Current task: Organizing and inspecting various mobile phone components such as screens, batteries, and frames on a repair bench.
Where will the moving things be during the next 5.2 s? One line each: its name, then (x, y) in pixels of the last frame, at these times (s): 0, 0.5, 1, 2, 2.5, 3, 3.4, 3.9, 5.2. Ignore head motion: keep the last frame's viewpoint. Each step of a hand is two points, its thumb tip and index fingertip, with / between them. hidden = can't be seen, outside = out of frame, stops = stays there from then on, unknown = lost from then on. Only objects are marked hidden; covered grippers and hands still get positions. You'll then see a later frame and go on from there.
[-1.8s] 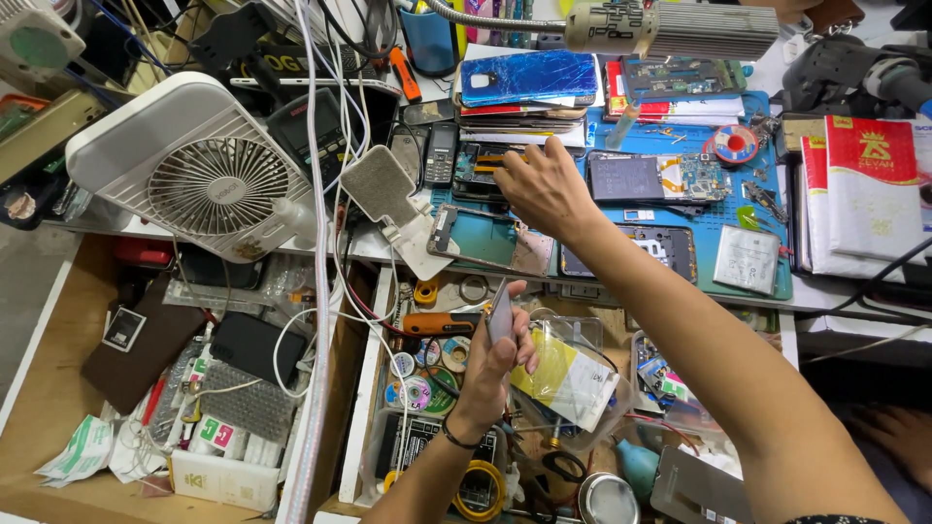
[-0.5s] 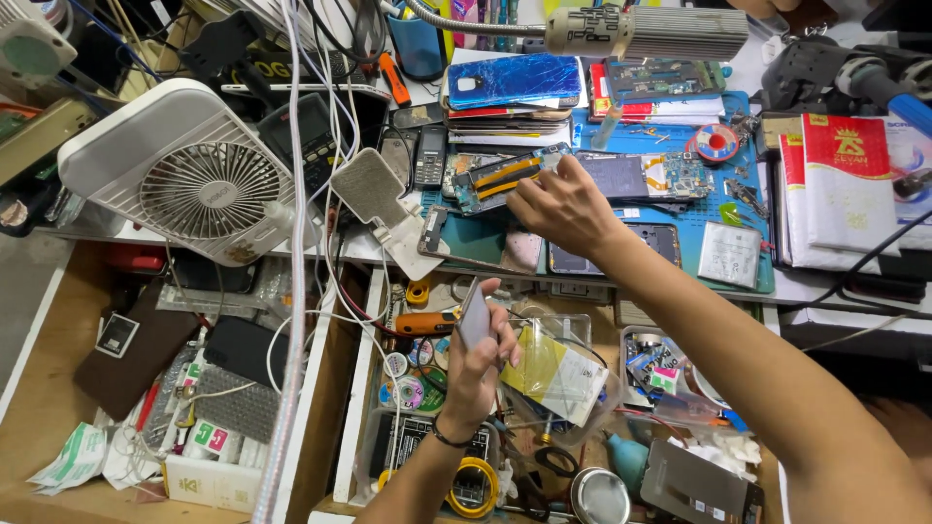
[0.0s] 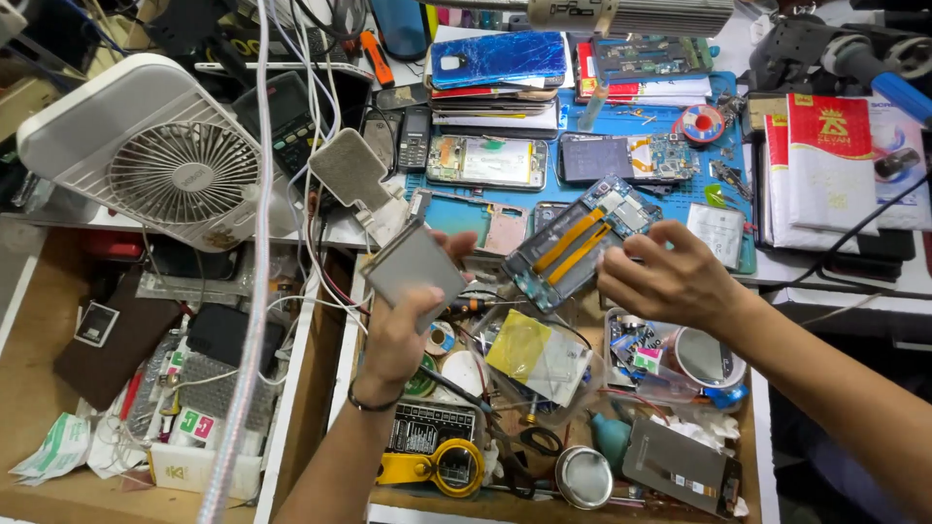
open phone chassis with orange flex cables: (581, 243) (620, 319) (649, 307) (641, 315) (640, 335) (632, 339) (631, 343) (627, 343) (632, 351)
gray phone battery: (414, 274) (561, 315) (576, 308) (559, 284) (571, 273) (591, 287) (589, 299) (585, 300) (582, 305)
left hand: (442, 295)/(448, 240) (574, 339)/(577, 312) (584, 335)/(596, 310) (590, 323)/(557, 245) (622, 302)/(554, 250) (584, 285)/(582, 266) (596, 262)/(601, 255) (592, 255)/(595, 262) (595, 279)/(599, 273)
right hand: (602, 261)/(619, 277) (652, 324)/(656, 342) (687, 342)/(668, 274) (637, 332)/(626, 287) (641, 343)/(625, 293) (636, 346)/(611, 301) (631, 351)/(617, 305) (624, 356)/(609, 313) (615, 366)/(612, 331)

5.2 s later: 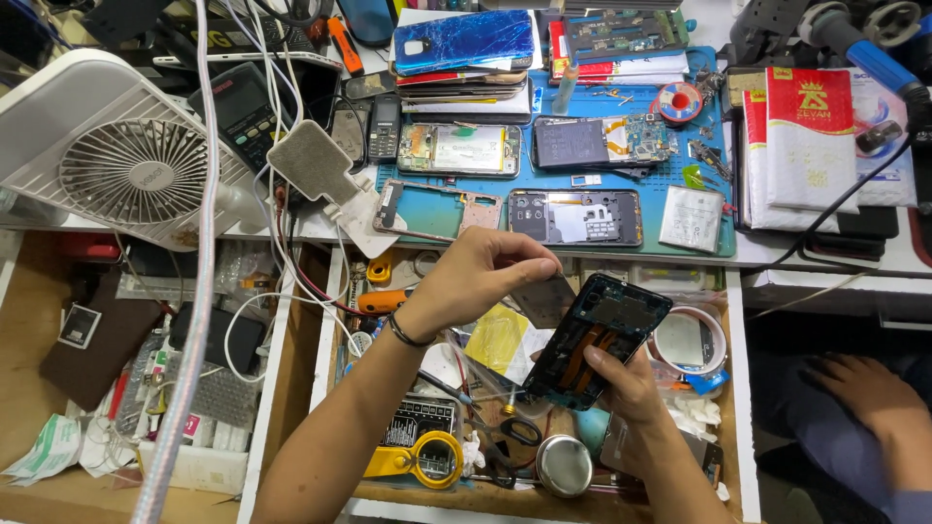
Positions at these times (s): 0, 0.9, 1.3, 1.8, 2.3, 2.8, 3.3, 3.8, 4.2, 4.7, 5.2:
open phone chassis with orange flex cables: (597, 342) (591, 342) (589, 341) (595, 336) (609, 328) (619, 315) (614, 300) stops
gray phone battery: (543, 297) (534, 304) (531, 300) (539, 295) (563, 283) (507, 218) (522, 280) (553, 302) stops
left hand: (554, 270)/(561, 264) (548, 254)/(553, 258) (549, 262)/(549, 255) (554, 251)/(557, 244) (552, 253)/(537, 205) (491, 218)/(499, 193) (531, 332)/(560, 256) (560, 345)/(595, 318) (565, 343)/(578, 333) (580, 331)/(589, 330) (585, 329)/(589, 318)
right hand: (580, 358)/(577, 323) (582, 358)/(570, 313) (574, 358)/(565, 312) (581, 351)/(568, 305) (596, 345)/(589, 299) (620, 329)/(610, 271) (604, 341)/(612, 268) (591, 340)/(595, 279) (588, 337)/(591, 277) (595, 342)/(591, 302) (591, 335)/(589, 294)

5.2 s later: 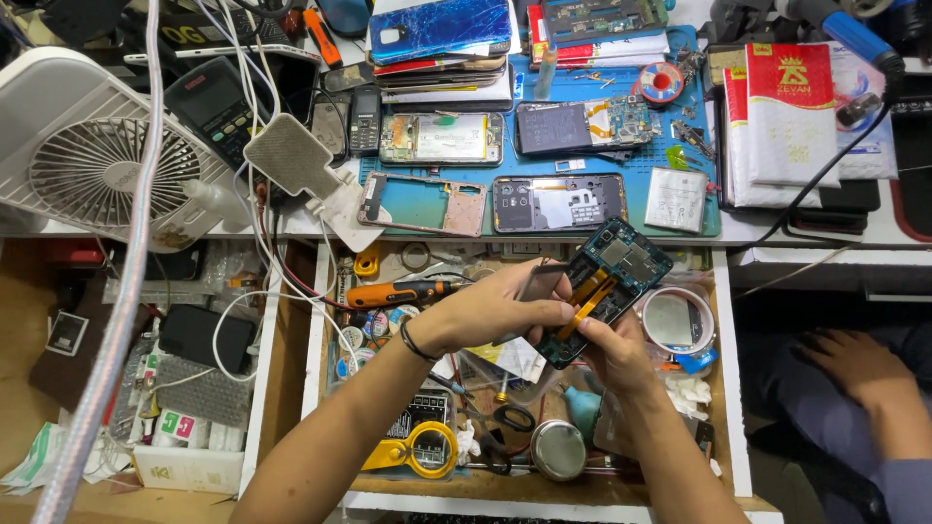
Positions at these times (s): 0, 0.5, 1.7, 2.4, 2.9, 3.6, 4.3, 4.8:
gray phone battery: (537, 290) (537, 284) (498, 260) (537, 250) (581, 263) (593, 300) stops
left hand: (570, 315)/(575, 305) (573, 313)/(572, 295) (506, 251)/(523, 227) (531, 239)/(533, 230) (563, 267)/(565, 241) (577, 303)/(586, 276) (565, 306)/(583, 269) (564, 307)/(582, 259)
right hand: (580, 322)/(577, 281) (582, 321)/(573, 280) (581, 321)/(598, 265) (567, 326)/(584, 274) (568, 323)/(588, 283) (569, 323)/(579, 286) stops

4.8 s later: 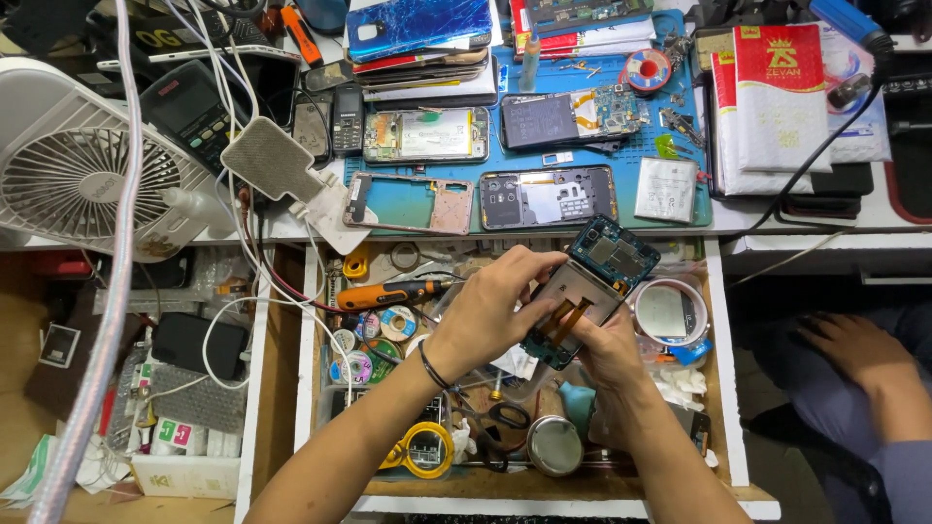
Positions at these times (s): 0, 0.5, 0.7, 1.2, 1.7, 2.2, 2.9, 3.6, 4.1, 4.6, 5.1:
open phone chassis with orange flex cables: (585, 293) (586, 293) (586, 296) (568, 312) (565, 315) (564, 315) (565, 316) (567, 314) (575, 305) (581, 304) (585, 301)
gray phone battery: (578, 301) (581, 302) (581, 304) (569, 319) (564, 324) (563, 325) (563, 326) (561, 325) (569, 315) (575, 314) (577, 311)
left hand: (549, 303)/(566, 254) (551, 307)/(567, 275) (552, 308)/(560, 273) (592, 288)/(597, 275) (589, 291)/(589, 282) (588, 290)/(585, 284) (589, 286)/(593, 281) (595, 277)/(611, 265) (533, 325)/(537, 271) (544, 323)/(552, 257) (535, 329)/(553, 257)
right hand: (553, 309)/(560, 278) (554, 316)/(566, 280) (555, 317)/(565, 285) (542, 339)/(546, 308) (540, 334)/(545, 304) (538, 333)/(547, 298) (549, 333)/(551, 302) (561, 324)/(557, 298) (568, 315)/(556, 296) (559, 314)/(555, 290) (552, 316)/(553, 294)

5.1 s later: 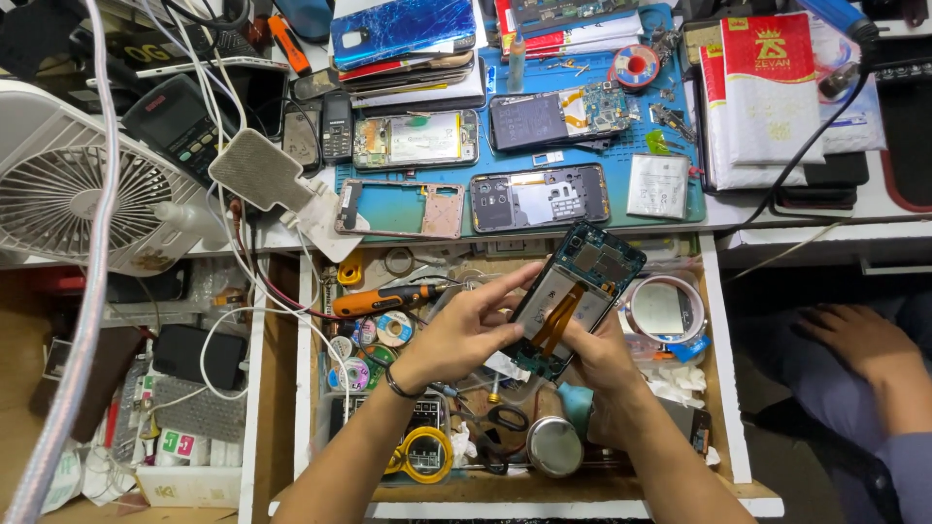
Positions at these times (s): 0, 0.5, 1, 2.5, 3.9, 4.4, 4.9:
open phone chassis with orange flex cables: (574, 301) (570, 303) (575, 300) (606, 282) (602, 280) (608, 277) (587, 261)
gray phone battery: (566, 311) (563, 312) (566, 310) (596, 291) (592, 287) (597, 285) (579, 272)
left hand: (525, 331)/(541, 258) (520, 336)/(538, 263) (516, 326)/(526, 253) (546, 349)/(537, 318) (546, 328)/(538, 313) (558, 327)/(548, 317) (552, 320)/(537, 314)
right hand: (541, 317)/(541, 295) (529, 323)/(530, 296) (541, 315)/(538, 288) (606, 298)/(597, 247) (575, 304)/(600, 247) (579, 301)/(603, 254) (568, 316)/(592, 256)

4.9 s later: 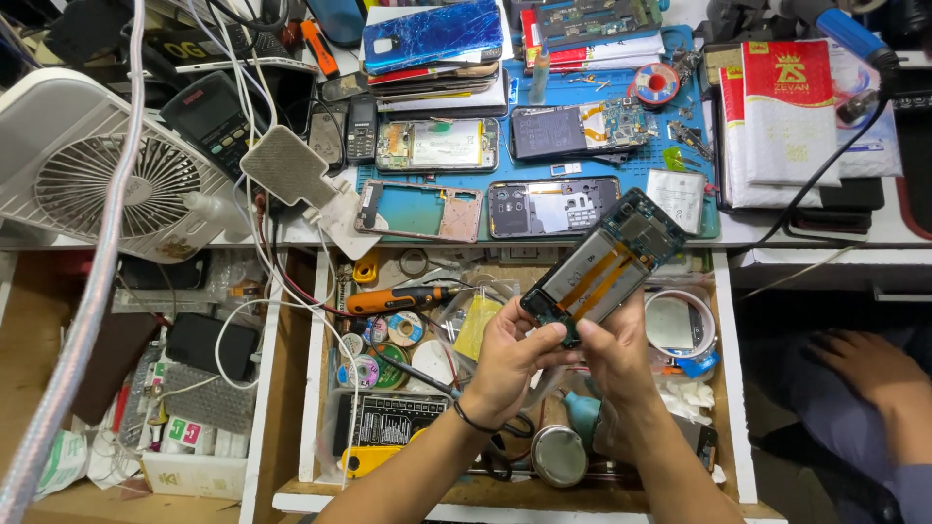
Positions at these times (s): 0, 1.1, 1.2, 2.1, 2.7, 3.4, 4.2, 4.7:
open phone chassis with orange flex cables: (603, 269) (594, 269) (594, 269) (593, 275) (584, 275) (578, 276) stops
gray phone battery: (594, 279) (586, 281) (586, 281) (583, 294) (576, 289) (572, 287) (571, 289) (570, 296)
left hand: (566, 325)/(551, 319) (558, 338)/(552, 323) (557, 340)/(550, 316) (597, 263)/(594, 222) (571, 268)/(571, 218) (560, 285)/(566, 247) (558, 287)/(564, 251) (560, 281)/(558, 226)
right hand: (582, 322)/(607, 265) (564, 329)/(604, 267) (565, 328)/(605, 266) (548, 338)/(585, 283) (549, 334)/(582, 274) (603, 305)/(590, 264) (596, 303)/(588, 264) (593, 308)/(583, 272)

